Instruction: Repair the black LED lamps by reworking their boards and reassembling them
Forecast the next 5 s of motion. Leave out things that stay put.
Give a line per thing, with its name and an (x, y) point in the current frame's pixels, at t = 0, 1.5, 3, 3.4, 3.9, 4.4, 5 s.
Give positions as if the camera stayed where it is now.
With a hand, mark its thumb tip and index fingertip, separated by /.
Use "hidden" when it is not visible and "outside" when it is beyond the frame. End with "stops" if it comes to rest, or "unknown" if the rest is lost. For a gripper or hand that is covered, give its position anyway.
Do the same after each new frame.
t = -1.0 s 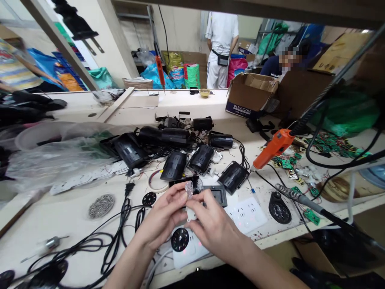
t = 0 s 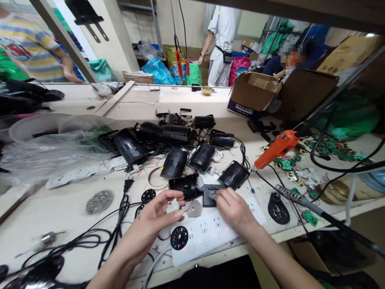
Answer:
white LED board: (194, 209) (216, 194) (214, 195) (213, 194) (214, 196) (215, 196) (221, 196)
small motor in white bracket: (173, 206) hidden hidden hidden hidden (206, 192) hidden
left hand: (185, 209)/(183, 195) (203, 209)/(210, 211) (206, 208)/(211, 198) (207, 207)/(212, 198) (207, 208)/(212, 199) (210, 197)/(212, 188) (214, 193)/(221, 196)
right hand: (221, 198)/(214, 202) (220, 190)/(214, 185) (224, 194)/(210, 193) (220, 200)/(214, 199) (224, 203)/(211, 198) (223, 202)/(213, 200) (225, 203)/(217, 207)

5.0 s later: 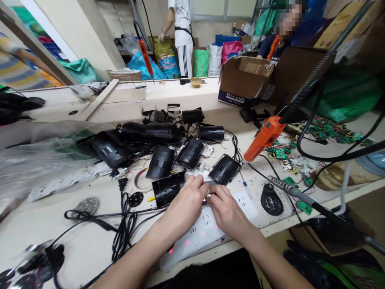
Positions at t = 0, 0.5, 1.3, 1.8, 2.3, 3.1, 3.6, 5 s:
orange electric screwdriver: (265, 137) (265, 137) (273, 139) (264, 182) (262, 184) (258, 186) stops
left hand: (200, 191)/(209, 194) (205, 190)/(208, 190) (204, 177)/(204, 167) (83, 188)/(85, 192) (73, 209)/(88, 205) (93, 196)/(90, 191) (84, 188)/(81, 188) (73, 195)/(75, 193)
right hand: (213, 200)/(205, 205) (213, 203)/(205, 207) (245, 141)/(264, 128) (246, 172)/(265, 164) unknown

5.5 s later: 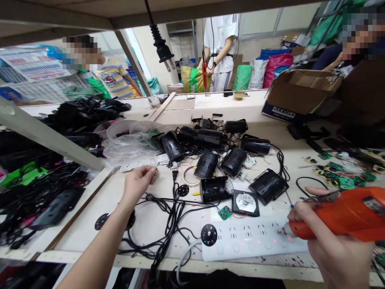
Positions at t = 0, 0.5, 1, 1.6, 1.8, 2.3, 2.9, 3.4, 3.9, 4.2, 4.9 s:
orange electric screwdriver: (343, 216) outside outside (377, 226) (316, 172) (301, 177) (290, 173) (283, 168) (356, 180) (334, 187) (286, 171)
left hand: (160, 170)/(158, 173) (243, 225)/(239, 234) (243, 224)/(239, 233) (262, 217)/(253, 235) (254, 213)/(248, 216) (247, 198)/(249, 194) (247, 199)/(252, 202) (248, 200)/(252, 195) (239, 201)/(244, 191) (237, 209)/(244, 196) (241, 205)/(240, 188)
right hand: (295, 201)/(310, 190) (325, 239)/(331, 222) (317, 236)/(322, 220) (332, 217)/(314, 184) (356, 189)/(295, 157) (347, 184)/(275, 167) (329, 180)/(267, 170) (324, 172)/(260, 171) outside/(292, 166) outside/(280, 172) (331, 176)/(255, 165)

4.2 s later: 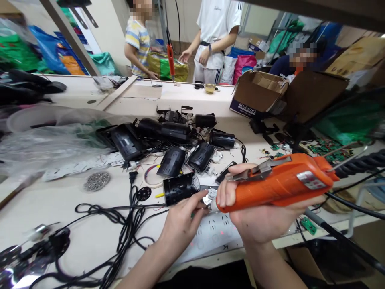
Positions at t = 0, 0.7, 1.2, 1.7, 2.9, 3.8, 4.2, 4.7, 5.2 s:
orange electric screwdriver: (277, 183) (240, 170) (225, 168) (219, 164) hidden (311, 207) (346, 245) (342, 243) (366, 239)
small screw: hidden hidden hidden hidden hidden (197, 213) (201, 215) (205, 213) (216, 203)
left hand: (202, 208)/(208, 194) (206, 202)/(206, 185) (207, 202)/(205, 191) (207, 202)/(205, 194) (94, 179)/(88, 184) (195, 210)/(189, 218) (194, 208)/(199, 219) (201, 211)/(201, 211) (221, 211)/(219, 216)
right hand: (334, 193)/(235, 172) (275, 173)/(213, 165) (252, 170)/(205, 164) (246, 166)/(200, 166) unknown

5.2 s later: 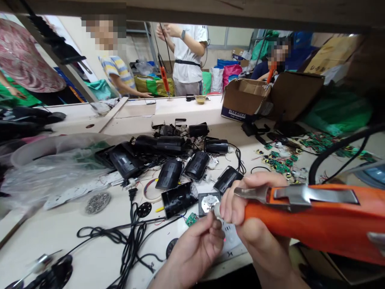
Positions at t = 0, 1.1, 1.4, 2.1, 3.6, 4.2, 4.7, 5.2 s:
orange electric screwdriver: hidden (238, 175) (231, 171) (215, 161) (252, 200) (213, 171) (209, 172) (201, 177)
black lamp housing: (177, 199) (177, 199) (177, 199) (177, 199) (177, 199) (174, 200) (175, 200) (169, 199)
left hand: (219, 216)/(218, 221) (212, 201)/(217, 201) (211, 201)/(215, 198) (212, 202)/(214, 200) (200, 209)/(197, 209) (212, 209)/(210, 191) (211, 204)/(210, 189) (211, 205)/(213, 188)
right hand: (247, 208)/(245, 179) (214, 179)/(221, 173) (212, 178)/(218, 172) (200, 173)/(205, 171) (211, 192)/(216, 183) (198, 178)/(204, 172) (197, 180)/(202, 173) (191, 183)/(196, 176)

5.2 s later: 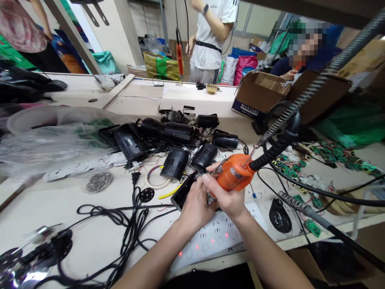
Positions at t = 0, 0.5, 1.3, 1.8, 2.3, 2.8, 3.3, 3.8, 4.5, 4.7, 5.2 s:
orange electric screwdriver: (233, 174) (215, 163) (290, 155) stops
white LED board: (218, 199) (218, 199) (218, 199) (220, 199) (202, 183) (187, 195) (189, 195) (191, 195) (201, 192) (204, 190) (208, 191)
small motor in white bracket: (216, 194) (216, 194) (216, 194) (218, 194) (201, 186) hidden hidden hidden hidden hidden hidden
small green circuit board: hidden hidden hidden hidden (194, 209) (191, 219) stops
left hand: (217, 200)/(220, 183) (217, 199)/(217, 179) (218, 199)/(219, 190) (218, 197)/(219, 193) (199, 181)/(201, 172) (186, 199)/(187, 178) (189, 199)/(191, 182) (191, 201)/(193, 185) (197, 195)/(198, 184) (199, 199)/(198, 193) (201, 198)/(199, 203)
right hand: (205, 176)/(211, 170) (195, 174)/(199, 171) (261, 152)/(271, 151) (221, 210)/(219, 187) (221, 209)/(219, 189) (190, 205)/(189, 184) (194, 201)/(190, 187) (196, 201)/(191, 186) (204, 196)/(203, 183) (207, 194)/(206, 182) (209, 196)/(209, 183)

